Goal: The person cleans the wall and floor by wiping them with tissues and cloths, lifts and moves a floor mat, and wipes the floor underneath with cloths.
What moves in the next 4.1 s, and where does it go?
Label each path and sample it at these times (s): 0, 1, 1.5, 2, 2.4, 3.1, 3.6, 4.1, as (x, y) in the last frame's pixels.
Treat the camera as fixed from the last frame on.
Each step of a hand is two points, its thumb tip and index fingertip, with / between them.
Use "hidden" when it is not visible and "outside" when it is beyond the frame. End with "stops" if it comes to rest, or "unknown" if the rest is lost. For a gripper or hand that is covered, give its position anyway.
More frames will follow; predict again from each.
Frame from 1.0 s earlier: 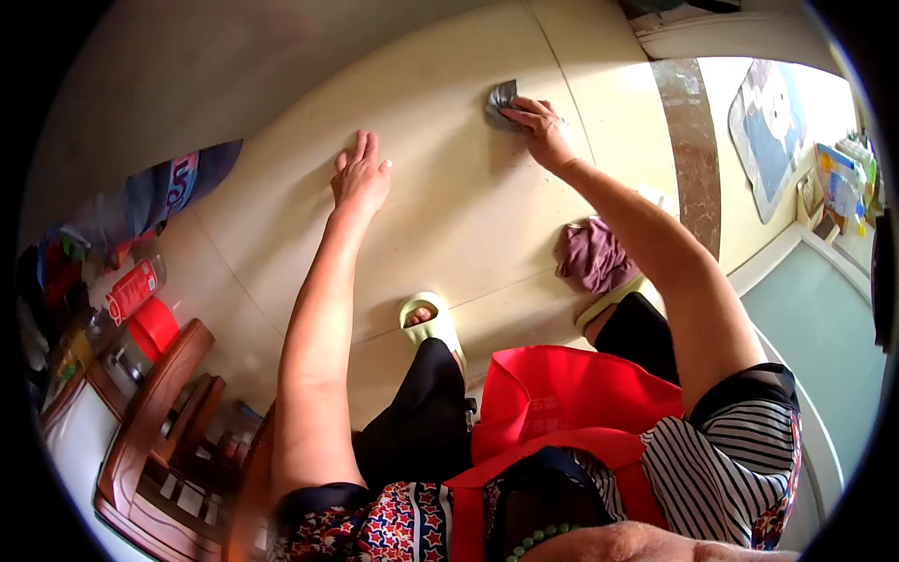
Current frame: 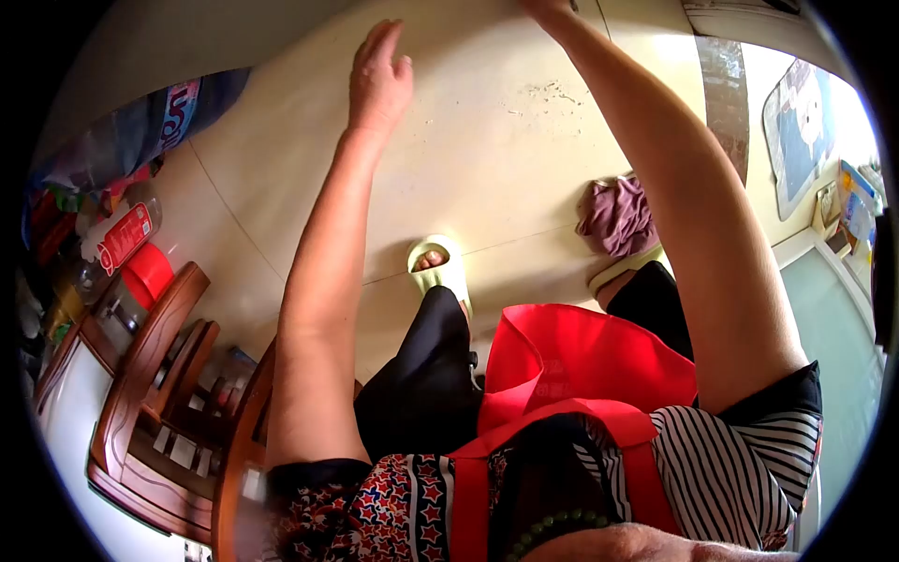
gray cleaning cloth: hidden (363, 151) (485, 124) (525, 93) (557, 71) (572, 107) (595, 142) (528, 269)
left hand: (401, 57)/(397, 25) (331, 134)/(335, 107) (443, 134)/(457, 117) (470, 53)/(473, 13) (535, 100)/(554, 71) (528, 97)/(547, 71) (525, 126)/(532, 104) (471, 125)/(487, 99)
right hand: outside (365, 174)/(362, 182) (504, 150)/(506, 156) (503, 19)/(486, 19) (577, 84)/(551, 81) (572, 122)/(559, 98) (585, 161)/(593, 139) (532, 293)/(522, 292)

